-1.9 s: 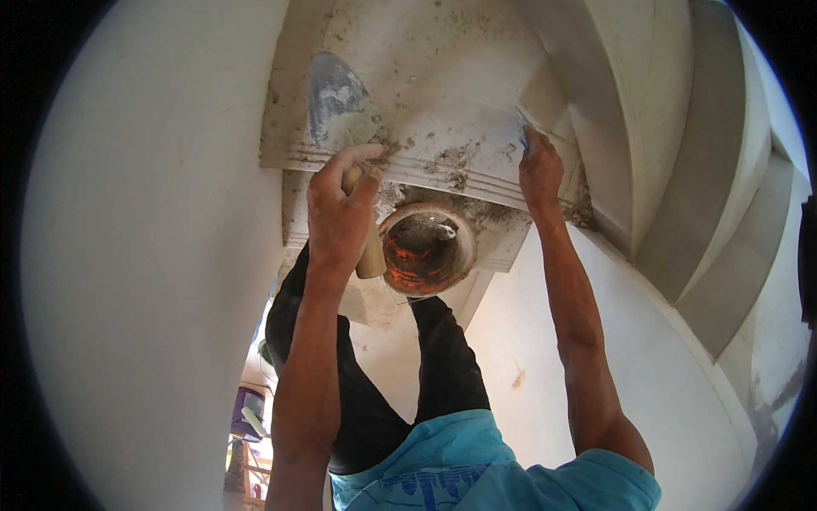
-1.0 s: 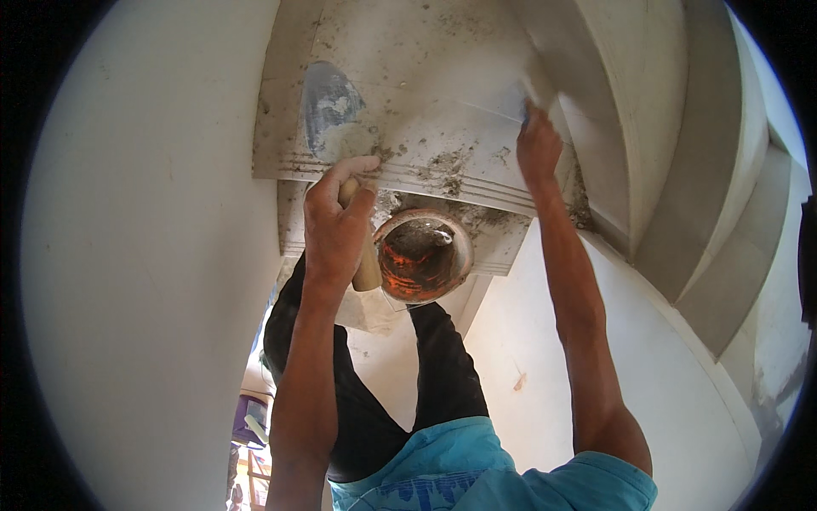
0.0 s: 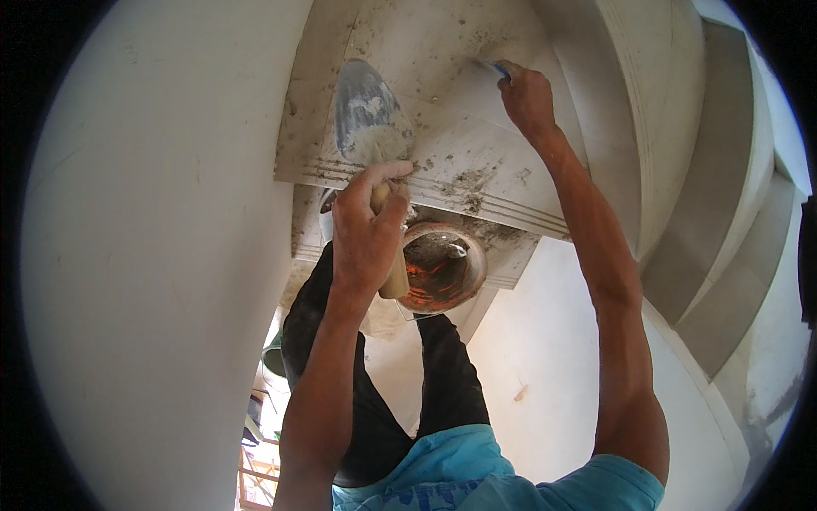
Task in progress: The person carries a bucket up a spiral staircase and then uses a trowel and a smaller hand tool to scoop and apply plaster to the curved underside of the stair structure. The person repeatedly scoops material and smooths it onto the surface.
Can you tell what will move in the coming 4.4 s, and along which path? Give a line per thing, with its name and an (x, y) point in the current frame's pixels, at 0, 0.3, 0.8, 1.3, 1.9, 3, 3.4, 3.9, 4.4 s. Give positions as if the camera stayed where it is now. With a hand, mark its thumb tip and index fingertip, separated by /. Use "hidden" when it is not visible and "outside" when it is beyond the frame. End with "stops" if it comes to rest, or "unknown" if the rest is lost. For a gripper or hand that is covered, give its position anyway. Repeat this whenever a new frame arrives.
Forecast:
pointed steel trowel with wooden handle: (377, 142) (372, 133) (352, 135) (356, 143) (375, 156) (377, 175) (379, 181) (384, 184) (386, 175)
small blue plastic scraper: (497, 69) (543, 34) (519, 53) (537, 92) (571, 122) (569, 186) (587, 178) (591, 170) (585, 155)
left hand: (403, 195)/(408, 173) (407, 187)/(410, 163) (395, 187)/(396, 162) (394, 195)/(398, 169) (411, 208)/(415, 179) (409, 225)/(412, 199) (413, 228)/(412, 201) (416, 230)/(415, 204) (415, 230)/(419, 202)
right hand: (512, 74)/(511, 62) (541, 43)/(544, 41) (524, 68)/(516, 55) (542, 106)/(534, 88) (572, 145)/(568, 126) (581, 197)/(571, 178) (594, 193)/(587, 173) (596, 188)/(590, 168) (577, 171)/(576, 158)

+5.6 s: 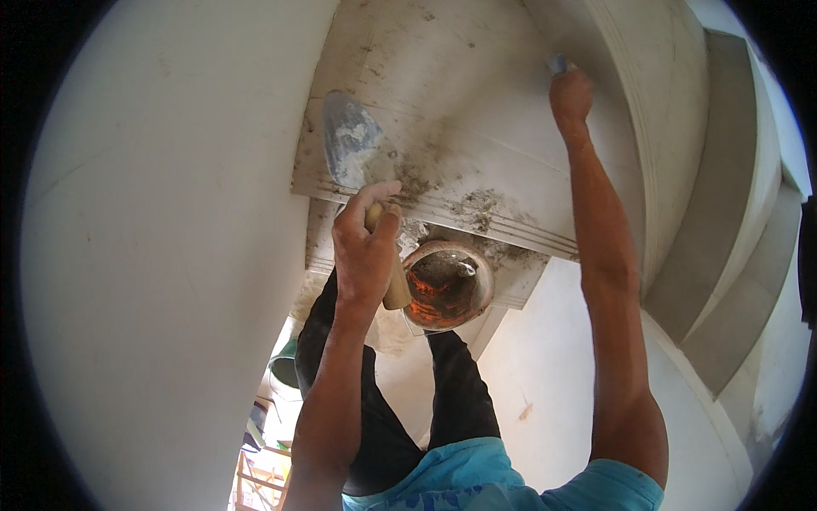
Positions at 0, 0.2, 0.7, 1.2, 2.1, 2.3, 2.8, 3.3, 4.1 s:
pointed steel trowel with wooden handle: (360, 162) (357, 160) (350, 156) (341, 159) (343, 172) (343, 168) (342, 174) (363, 146) (336, 166)
small blue plastic scraper: (559, 65) (563, 56) (507, 35) (422, 111) (441, 137) (457, 167) (682, 136) (666, 146) (646, 142)
left hand: (393, 215)/(397, 190) (390, 215)/(394, 191) (384, 210)/(387, 188) (378, 209)/(379, 185) (379, 218)/(382, 192) (381, 215)/(383, 189) (377, 221)/(381, 194) (387, 194)/(394, 171) (351, 210)/(355, 197)
right hand: (565, 75)/(566, 74) (567, 64)/(568, 64) (514, 42)/(514, 38) (440, 105)/(425, 94) (459, 153)/(447, 140) (474, 182)/(460, 162) (685, 149)/(688, 150) (675, 154)/(679, 156) (655, 164)/(655, 152)

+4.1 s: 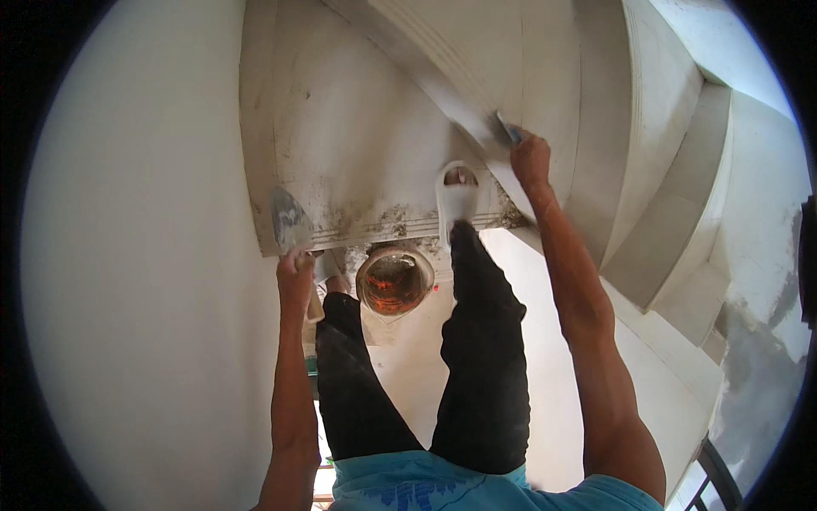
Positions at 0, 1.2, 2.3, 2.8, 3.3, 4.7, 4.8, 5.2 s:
pointed steel trowel with wooden handle: (292, 235) (284, 263) (336, 235) (323, 239) (319, 235) (308, 227) stops
small blue plastic scraper: (508, 129) (476, 42) (384, 47) (357, 61) (368, 64) (311, 55) (309, 29) (299, 141)
left hand: (311, 259)/(310, 250) (310, 300)/(308, 286) (362, 260)/(360, 248) (352, 260)/(350, 247) (349, 259)/(346, 246) (337, 247)/(333, 235) stops
right hand: (520, 144)/(519, 134) (481, 53)/(482, 49) (387, 63)/(388, 61) (356, 74)/(353, 67) (365, 73)/(367, 69) (317, 58)/(315, 54) (317, 37)/(314, 33) (311, 133)/(306, 130)

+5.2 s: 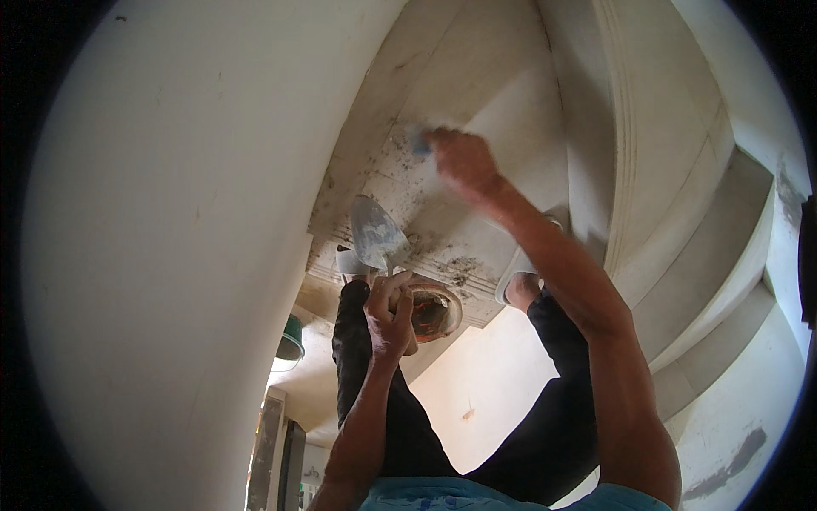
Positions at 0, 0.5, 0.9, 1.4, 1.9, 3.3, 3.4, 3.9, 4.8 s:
pointed steel trowel with wooden handle: (382, 250) (388, 234) (399, 228) (399, 248) (406, 244) (402, 250) (395, 253) (394, 253) (372, 266)
small blue plastic scraper: (420, 142) (454, 155) (563, 56) (554, 6) outside (439, 65) (490, 19) (382, 137) (550, 137)
left hand: (406, 293)/(407, 276) (416, 294)/(385, 248) (408, 286)/(399, 264) (408, 309)/(393, 279) (414, 304)/(396, 275) (408, 311)/(394, 282) (402, 314)/(388, 285) (401, 310)/(386, 282) (385, 321)/(373, 296)
right hand: (439, 143)/(433, 133) (467, 159)/(455, 146) (557, 68)/(565, 59) (558, 12)/(560, 19) (562, 2)/(563, 5) (462, 65)/(467, 65) (489, 37)/(491, 38) (397, 143)/(392, 134) (546, 152)/(550, 140)

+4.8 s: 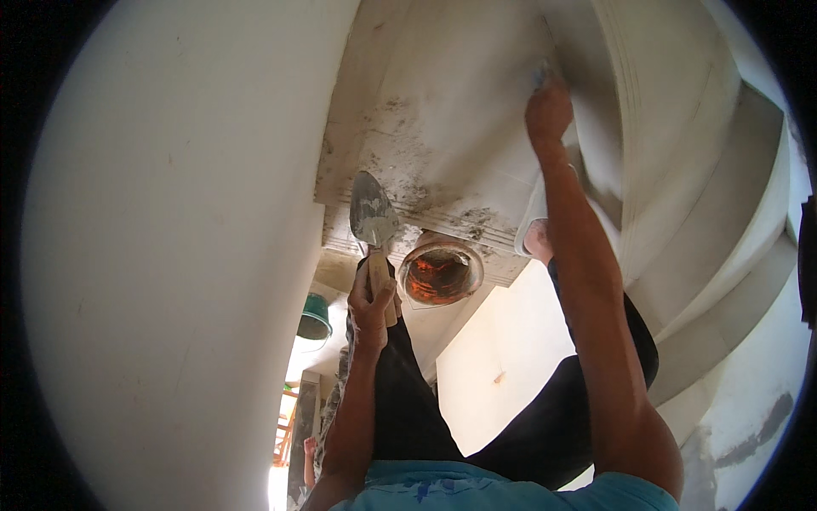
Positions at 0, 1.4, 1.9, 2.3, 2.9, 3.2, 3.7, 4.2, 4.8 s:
pointed steel trowel with wooden handle: (374, 227) (349, 263) (338, 205) (375, 162) (362, 229) (283, 253) (268, 284) (292, 294) (297, 294)
small blue plastic scraper: (540, 75) (401, 185) (551, 79) (551, 35) outside outside outside outside outside
left hand: (394, 282)/(380, 259) (371, 327)/(359, 300) (361, 265)/(346, 231) (384, 216)/(372, 192) (380, 317)/(344, 278) (310, 397)/(253, 337) (277, 432)/(230, 373) (279, 445)/(243, 375) (276, 441)/(239, 372)
right hand: (539, 91)/(541, 80) (401, 197)/(389, 186) (546, 98)/(553, 110) (553, 48)/(555, 58) outside outside outside outside outside

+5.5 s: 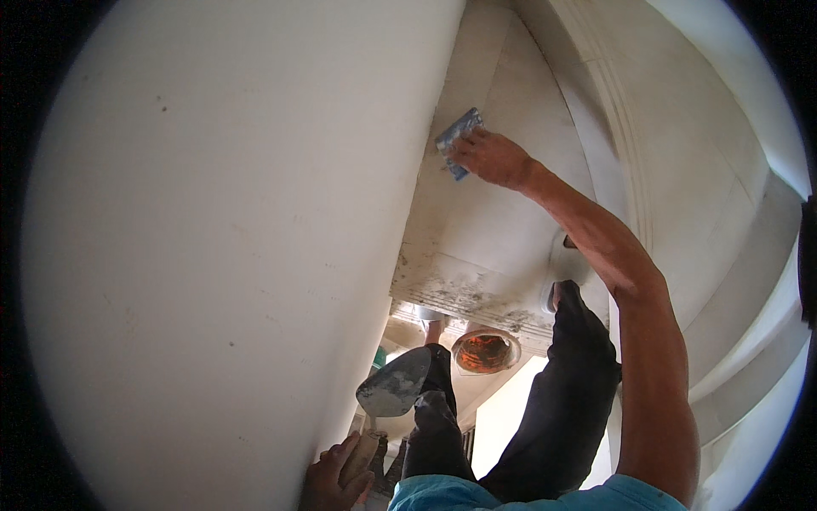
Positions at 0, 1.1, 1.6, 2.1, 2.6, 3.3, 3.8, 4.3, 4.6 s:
pointed steel trowel with wooden handle: (387, 392) (390, 391) (391, 390) (392, 388) (389, 392) (387, 403) (396, 411) stops
small blue plastic scraper: (458, 138) (495, 75) (480, 140) (465, 194) (446, 172) (440, 247) (442, 244) (447, 181) (434, 231)
left hand: (369, 474)/(353, 434) (369, 474)/(352, 436) (369, 471)/(354, 433) (374, 474)/(350, 431) (372, 473)/(352, 431) (375, 463)/(363, 431) (385, 464)/(373, 436) stops
right hand: (467, 160)/(453, 151) (510, 91)/(500, 75) (498, 137)/(492, 129) (472, 203)/(456, 189) (448, 198)/(438, 186) (456, 248)/(445, 241) (456, 242)/(452, 236) (446, 198)/(437, 184) (440, 247)/(427, 237)

